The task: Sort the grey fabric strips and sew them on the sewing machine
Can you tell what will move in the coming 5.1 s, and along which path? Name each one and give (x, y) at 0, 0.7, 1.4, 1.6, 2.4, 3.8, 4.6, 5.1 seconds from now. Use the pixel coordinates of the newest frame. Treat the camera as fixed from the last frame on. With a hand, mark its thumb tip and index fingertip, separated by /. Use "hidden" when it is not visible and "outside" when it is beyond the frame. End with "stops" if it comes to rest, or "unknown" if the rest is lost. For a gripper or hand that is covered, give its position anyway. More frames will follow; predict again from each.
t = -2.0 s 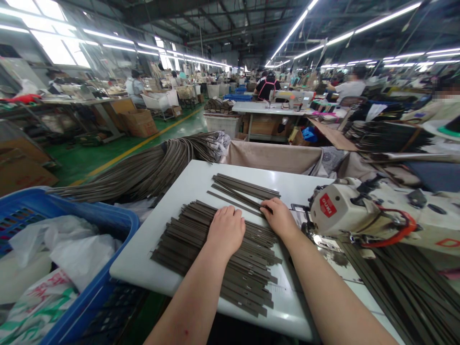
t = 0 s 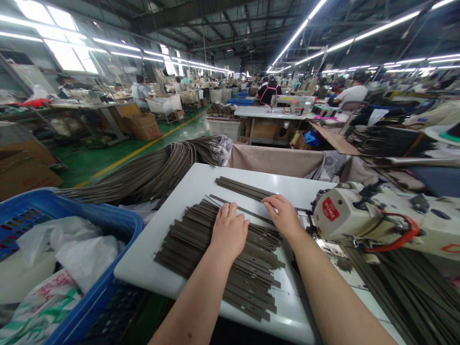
right hand: (265, 203)/(260, 204) (270, 205)/(265, 204) (264, 209)/(262, 205) (267, 206)/(263, 209) (262, 218)/(260, 207) (258, 223)/(251, 221) (256, 231)/(252, 230) (256, 219)/(253, 221)

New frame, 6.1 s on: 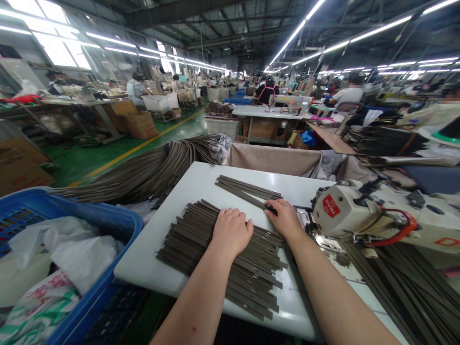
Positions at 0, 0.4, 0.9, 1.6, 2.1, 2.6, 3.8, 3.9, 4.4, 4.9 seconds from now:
left hand: (250, 219)/(243, 222) (249, 219)/(243, 222) (249, 219)/(244, 221) (250, 219)/(247, 215) (250, 220)/(246, 215) (249, 219)/(244, 212) (249, 220)/(249, 212) stops
right hand: (266, 209)/(264, 203) (266, 210)/(261, 206) (267, 210)/(259, 206) (264, 207)/(261, 203) (264, 210)/(265, 202) (260, 217)/(254, 211) (270, 206)/(265, 202) (270, 206)/(265, 203) (268, 209)/(263, 205) (265, 212)/(259, 206)

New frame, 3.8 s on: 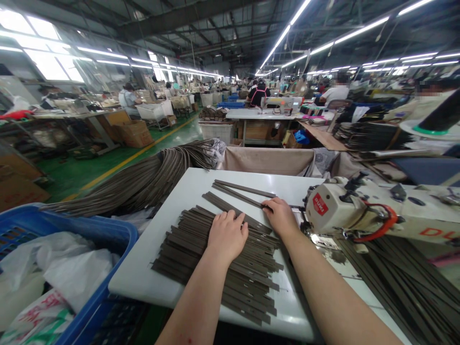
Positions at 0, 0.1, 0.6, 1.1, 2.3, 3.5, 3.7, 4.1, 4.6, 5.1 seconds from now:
small bunch of grey fabric strips: (243, 193) (243, 192) (243, 193) (242, 195) (242, 197) (239, 198) (241, 200) (237, 208) (237, 209) (237, 215)
left hand: (244, 223)/(244, 215) (244, 223)/(244, 215) (245, 223)/(244, 215) (245, 222)/(244, 215) (245, 223)/(244, 215) (245, 221)/(240, 209) (244, 222)/(243, 216) (241, 222)/(240, 219) (237, 221)/(237, 223) (237, 221)/(237, 225)
right hand: (265, 207)/(260, 204) (265, 207)/(260, 205) (264, 210)/(258, 207) (261, 214)/(254, 208) (262, 202)/(269, 193) (251, 218)/(254, 198) (256, 217)/(254, 202) (260, 225)/(249, 212) (256, 226)/(249, 213) (252, 231)/(247, 219)

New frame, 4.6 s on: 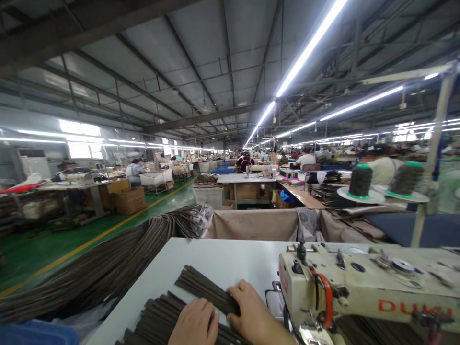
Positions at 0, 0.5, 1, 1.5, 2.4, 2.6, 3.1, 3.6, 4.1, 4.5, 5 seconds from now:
small bunch of grey fabric strips: (208, 290) (207, 300) (211, 291) stops
left hand: (211, 312)/(213, 315) (211, 310)/(212, 317) (213, 309)/(218, 314) (213, 310)/(221, 309) stops
right hand: (232, 317)/(225, 296) (228, 327)/(222, 306) (233, 310)/(228, 295) stops

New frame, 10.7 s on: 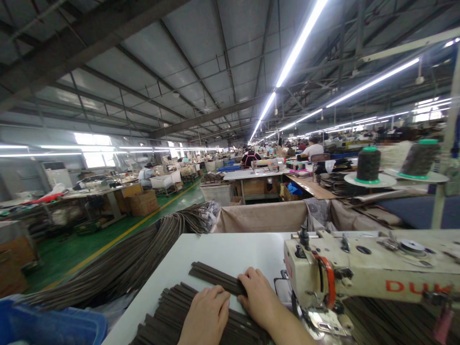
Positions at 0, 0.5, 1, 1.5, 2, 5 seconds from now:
small bunch of grey fabric strips: (221, 279) (221, 279) (221, 279) (220, 279) (220, 278) (223, 292)
right hand: (242, 298)/(239, 284) (242, 297)/(238, 284) (242, 298)/(238, 285) (242, 299)/(238, 284) (243, 294)/(236, 281) (213, 305)/(232, 298)

